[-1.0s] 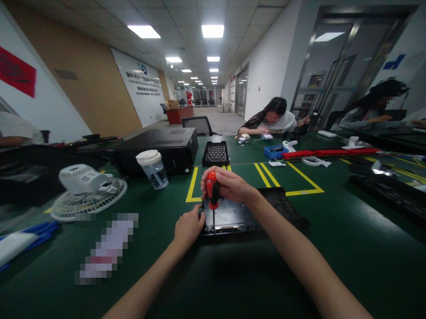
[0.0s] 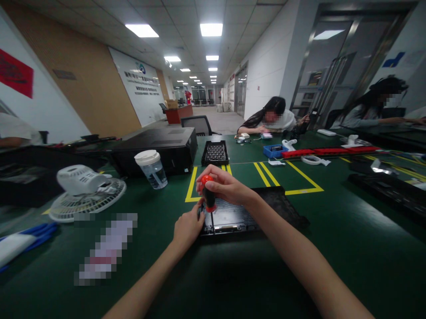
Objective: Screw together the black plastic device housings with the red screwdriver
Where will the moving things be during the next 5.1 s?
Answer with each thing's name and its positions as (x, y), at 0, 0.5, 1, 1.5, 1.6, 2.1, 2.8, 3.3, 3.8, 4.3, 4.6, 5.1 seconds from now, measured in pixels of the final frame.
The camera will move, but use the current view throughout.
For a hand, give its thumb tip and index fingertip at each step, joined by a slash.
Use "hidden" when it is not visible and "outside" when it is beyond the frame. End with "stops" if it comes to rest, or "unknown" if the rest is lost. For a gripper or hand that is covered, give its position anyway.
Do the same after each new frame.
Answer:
right hand: (207, 185)/(201, 181) (201, 189)/(206, 181) (199, 188)/(207, 181) (198, 184)/(211, 182) (198, 183)/(212, 181) (199, 180)/(215, 181) (207, 176)/(213, 181) (208, 172)/(204, 173) (206, 183)/(195, 181) (206, 190)/(196, 186) (207, 187)/(197, 184) (206, 191)/(202, 182)

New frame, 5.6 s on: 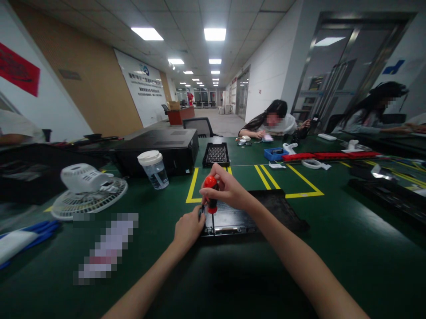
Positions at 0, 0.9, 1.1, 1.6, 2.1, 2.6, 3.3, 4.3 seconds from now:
right hand: (202, 193)/(211, 184) (200, 187)/(213, 184) (199, 186)/(215, 184) (198, 185)/(214, 184) (199, 185)/(211, 182) (197, 198)/(198, 190) (213, 177)/(205, 185) (209, 180)/(202, 187)

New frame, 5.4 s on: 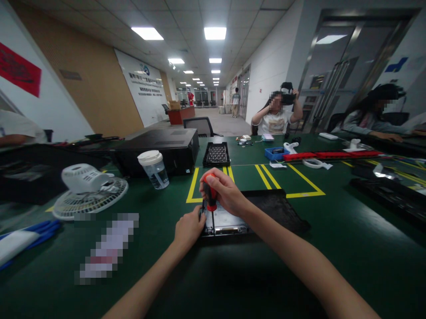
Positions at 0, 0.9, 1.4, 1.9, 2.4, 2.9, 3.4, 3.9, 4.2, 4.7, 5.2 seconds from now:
right hand: (208, 178)/(204, 181) (208, 180)/(210, 182) (208, 184)/(215, 185) (207, 186)/(217, 188) (205, 189)/(216, 190) (207, 186)/(215, 184) (217, 172)/(207, 182) (214, 167)/(205, 182) (214, 171)/(205, 187) (215, 171)/(206, 185) (212, 173)/(201, 185)

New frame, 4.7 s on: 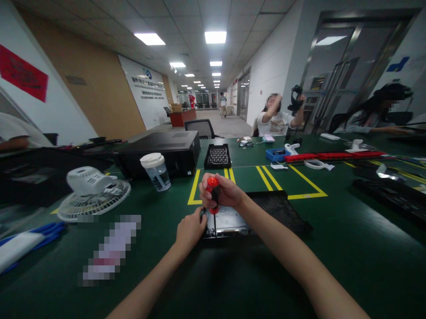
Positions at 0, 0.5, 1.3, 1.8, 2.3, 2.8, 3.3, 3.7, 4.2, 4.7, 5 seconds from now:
right hand: (216, 174)/(207, 187) (213, 176)/(203, 187) (213, 178)/(209, 182) (213, 182)/(218, 182) (209, 182)/(218, 183) (210, 181)/(222, 186) (210, 186)/(224, 189) (207, 184)/(208, 184) (200, 197)/(195, 193) (210, 172)/(205, 183) (210, 169)/(209, 183)

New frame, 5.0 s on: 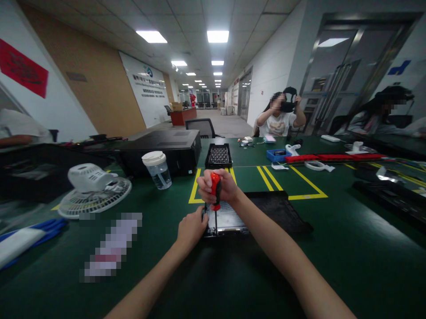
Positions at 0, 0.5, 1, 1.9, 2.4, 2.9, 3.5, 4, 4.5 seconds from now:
right hand: (213, 168)/(212, 182) (210, 169)/(210, 186) (211, 172)/(207, 188) (214, 176)/(205, 186) (214, 178)/(207, 185) (210, 185)/(207, 187) (214, 186)/(216, 186) (211, 186)/(217, 185) (214, 184)/(224, 186)

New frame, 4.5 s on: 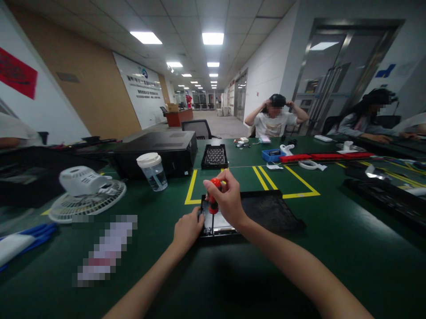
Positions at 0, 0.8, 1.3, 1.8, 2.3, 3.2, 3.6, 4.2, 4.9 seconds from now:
right hand: (207, 183)/(218, 185) (205, 185)/(211, 183) (207, 186)/(204, 189) (211, 179)/(208, 191) (204, 179)/(203, 188) (210, 176)/(206, 180) (207, 180)/(204, 183) (204, 179)/(206, 181) (204, 180)/(210, 182)

